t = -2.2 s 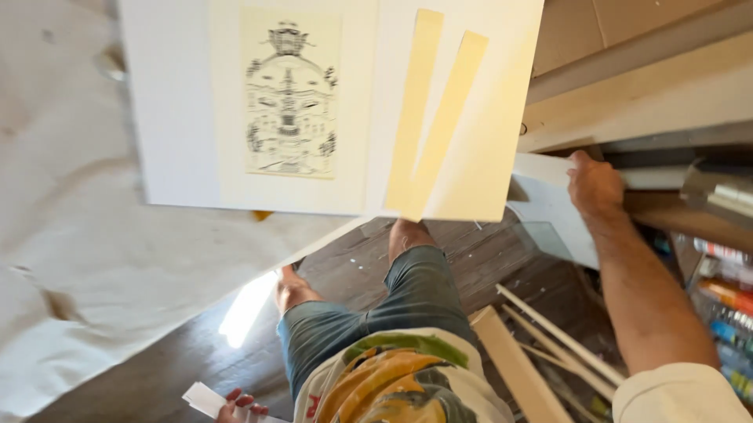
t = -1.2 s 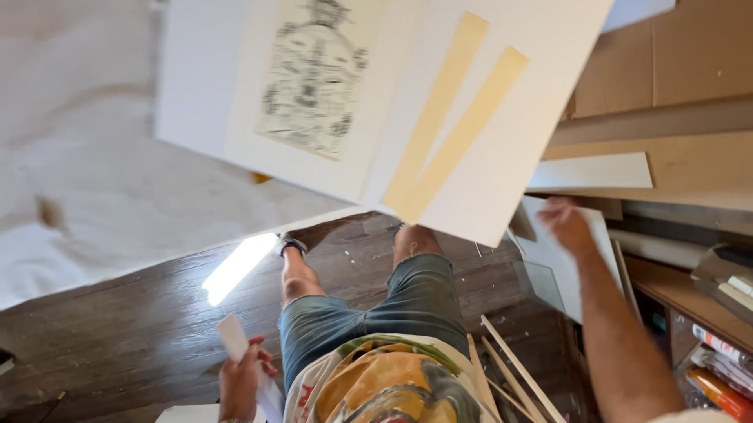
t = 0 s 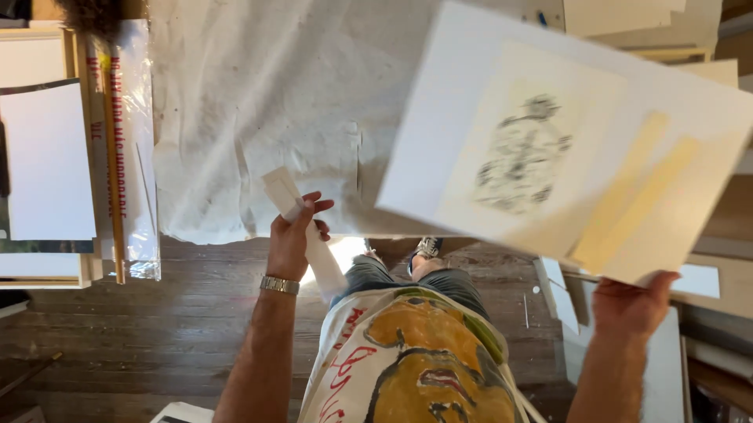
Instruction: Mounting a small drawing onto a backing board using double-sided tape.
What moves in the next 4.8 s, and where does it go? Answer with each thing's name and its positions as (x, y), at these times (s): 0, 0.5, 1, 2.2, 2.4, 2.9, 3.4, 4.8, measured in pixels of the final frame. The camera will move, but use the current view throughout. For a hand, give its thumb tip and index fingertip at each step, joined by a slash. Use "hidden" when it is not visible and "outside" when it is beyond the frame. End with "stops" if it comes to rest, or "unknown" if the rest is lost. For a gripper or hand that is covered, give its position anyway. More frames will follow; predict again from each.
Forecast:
large white backing board: (562, 143) (365, 141) (352, 136) stops
small ink drawing: (525, 155) (328, 148) (303, 137) (303, 137) (303, 137) (303, 137) (303, 137) (309, 140)
cream window mat: (527, 150) (330, 146) (303, 135) (303, 135) (303, 135) (306, 134) (308, 137) (197, 167)
bunch of white paper strips: (306, 233) (220, 229) (171, 171) (401, 149) (404, 137) stops
left hand: (313, 202)/(321, 196) (216, 192)/(221, 192) (176, 149)/(195, 153) (273, 67)/(279, 59) (223, 137)/(226, 131) (247, 156)/(250, 148) (251, 149)/(253, 140) (134, 196)/(133, 188)
right hand: (675, 270)/(655, 246) (500, 208)/(474, 197) (405, 225)/(415, 223) (403, 178)/(412, 185) (417, 177)/(425, 177) (364, 150)/(374, 149) (368, 147)/(372, 145) (329, 124)/(339, 91)

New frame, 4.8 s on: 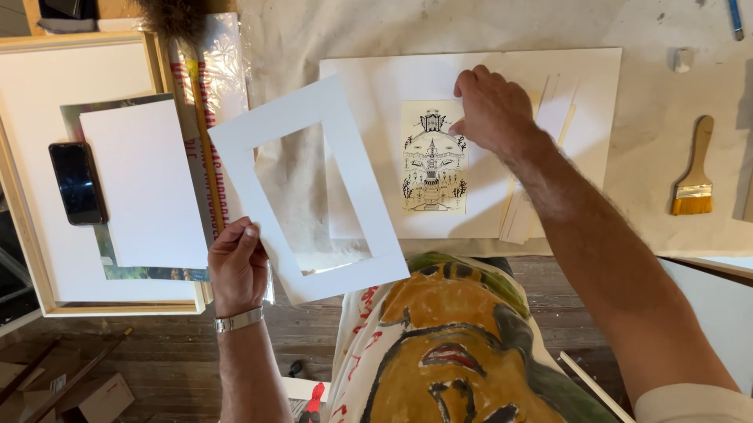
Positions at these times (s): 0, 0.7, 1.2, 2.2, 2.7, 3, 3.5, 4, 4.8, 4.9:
cream window mat: (309, 192) (322, 176) hidden hidden hidden hidden hidden hidden hidden hidden
narrow cream tape roll: hidden hidden hidden hidden outside outside outside outside (499, 332) (529, 287)
white tape roll with blue label: hidden hidden hidden hidden outside outside outside outside (476, 394) (452, 360)
left hand: (251, 229)/(249, 221) (265, 209)/(262, 200) outside (523, 256)/(524, 257) (550, 274)/(553, 272) (573, 359)/(574, 354) (532, 416)/(532, 413) outside (461, 366)/(447, 341) (436, 334)/(419, 315)
right hand: (449, 134)/(462, 95) (454, 135)/(464, 102) (462, 130)/(467, 105) (497, 334)/(495, 335) outside outside outside outside (555, 327)/(511, 356) (590, 285)/(547, 295)

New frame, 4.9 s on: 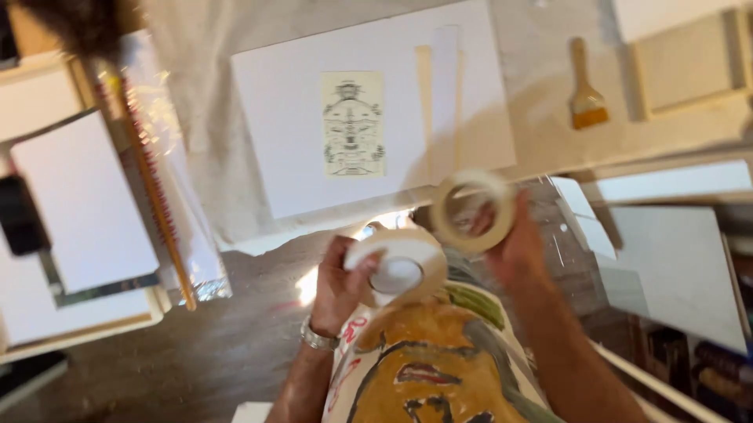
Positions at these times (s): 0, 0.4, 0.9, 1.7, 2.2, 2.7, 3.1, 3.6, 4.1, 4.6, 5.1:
narrow cream tape roll: (473, 211) (453, 131) (404, 119) (349, 142) (337, 156) (332, 164) (346, 195) (332, 161) (319, 158) (310, 156) (316, 144)
white tape roll with blue label: (397, 269) (211, 173) (248, 188) (234, 187) stops
left hand: (384, 258)/(369, 249) (226, 196)/(200, 190) (272, 221)/(269, 210) (325, 158)/(325, 133) (328, 172)/(321, 151) (329, 185)/(312, 155) (326, 180)/(322, 150) (322, 188)/(312, 159) (325, 197)/(307, 167) (316, 194)/(307, 168) (349, 194)/(324, 162)
right hand: (522, 192)/(488, 211) (473, 161)/(464, 143) (415, 159)/(412, 139) (382, 136)/(368, 116) (363, 162)/(349, 129) (355, 145)/(345, 133) (348, 158)/(335, 147) (358, 135)/(354, 124) (332, 160)/(319, 136) (331, 161)/(322, 133) (309, 181)/(299, 153)

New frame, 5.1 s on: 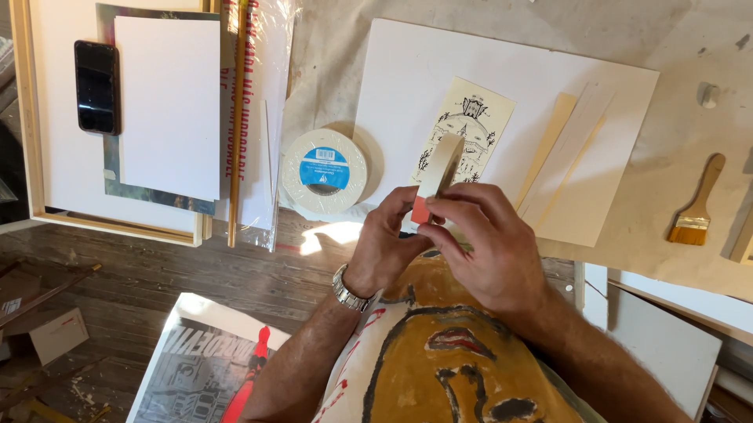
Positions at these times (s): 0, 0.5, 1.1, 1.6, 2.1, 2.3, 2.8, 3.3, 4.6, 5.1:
narrow cream tape roll: (435, 180) (423, 172) (418, 170) (416, 174) (415, 171) (412, 170) (409, 175) (399, 175) (428, 186) (410, 172)
left hand: (442, 236)/(432, 197) (432, 219)/(424, 189) (435, 212)/(423, 194) (427, 213)/(420, 197) (422, 208)/(419, 195) (418, 207)/(418, 195) (419, 205)/(428, 195) (429, 219)/(406, 190) (445, 235)/(434, 194) (435, 224)/(416, 183)
right hand: (423, 224)/(431, 200) (431, 217)/(437, 199) (440, 210)/(443, 198) (439, 211)/(445, 206) (446, 210)/(450, 205) (450, 206)/(452, 201) (471, 193)/(467, 205) (453, 232)/(446, 245) (434, 228)/(442, 231) (425, 302)/(427, 294)

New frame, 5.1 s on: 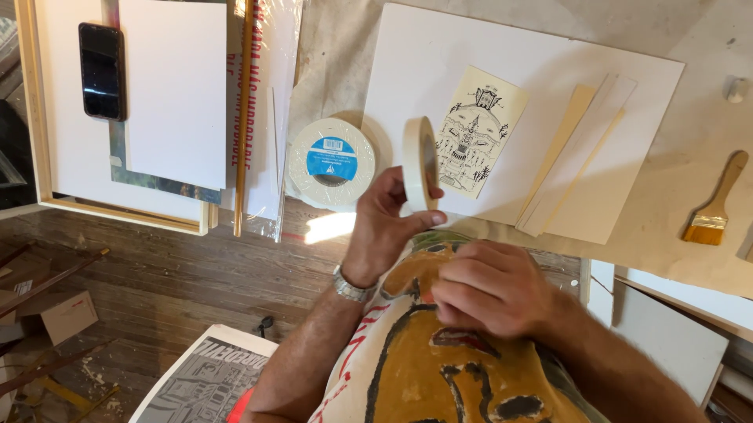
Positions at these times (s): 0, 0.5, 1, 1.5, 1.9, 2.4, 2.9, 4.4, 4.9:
narrow cream tape roll: (421, 167) (433, 173) (438, 188) (453, 216) (469, 260) (487, 240) (478, 234) (485, 254) (539, 216)
left hand: (446, 221)/(428, 179) (446, 227)/(429, 189) (452, 238)/(444, 208) (474, 248)/(456, 222) (464, 287)/(475, 243) (487, 278)/(485, 226) (487, 272)/(482, 226) (452, 256)/(473, 235) (416, 206)/(405, 179)
right hand: (435, 302)/(437, 293) (634, 281)/(614, 311) (533, 336)/(528, 322) (466, 226)/(489, 196) (488, 252)/(482, 211) (512, 240)/(507, 218) (505, 235)/(515, 221) (505, 244)/(480, 221) (566, 217)/(568, 224)

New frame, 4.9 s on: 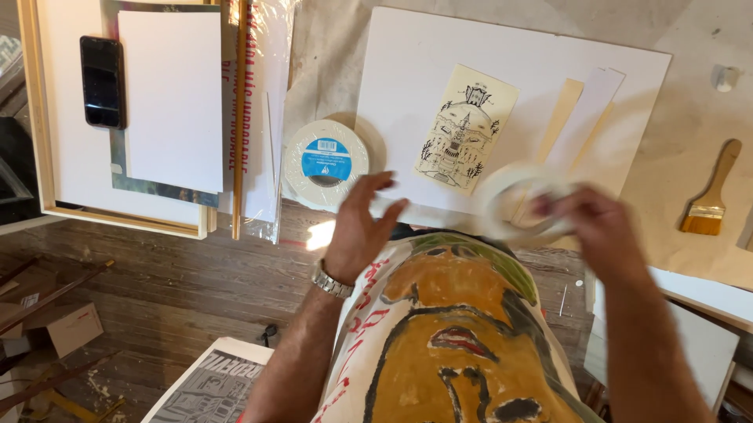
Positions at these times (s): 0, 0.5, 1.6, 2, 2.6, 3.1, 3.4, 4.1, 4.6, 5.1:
narrow cream tape roll: (525, 206) (707, 170) stops
white tape roll with blue label: (326, 161) (327, 162) (399, 187) (396, 213) (417, 214) (362, 203) (371, 208) (399, 221) (326, 215) (498, 280)
left hand: (406, 202)/(394, 175) (342, 202)/(337, 172) (364, 208)/(365, 184) (375, 191)/(380, 177) (403, 208)/(395, 194) (321, 194)/(330, 197) (323, 194)/(330, 189) (382, 205)/(368, 176) (303, 185)/(297, 155) (460, 229)/(462, 199)
right hand: (557, 210)/(558, 216) (688, 187)/(648, 192) (446, 193)/(451, 169) (442, 198)/(435, 190) (410, 254)/(422, 211) (431, 277)/(429, 267) (461, 248)/(440, 244) (437, 224)/(446, 236) (609, 283)/(595, 283) (549, 258)/(553, 254)

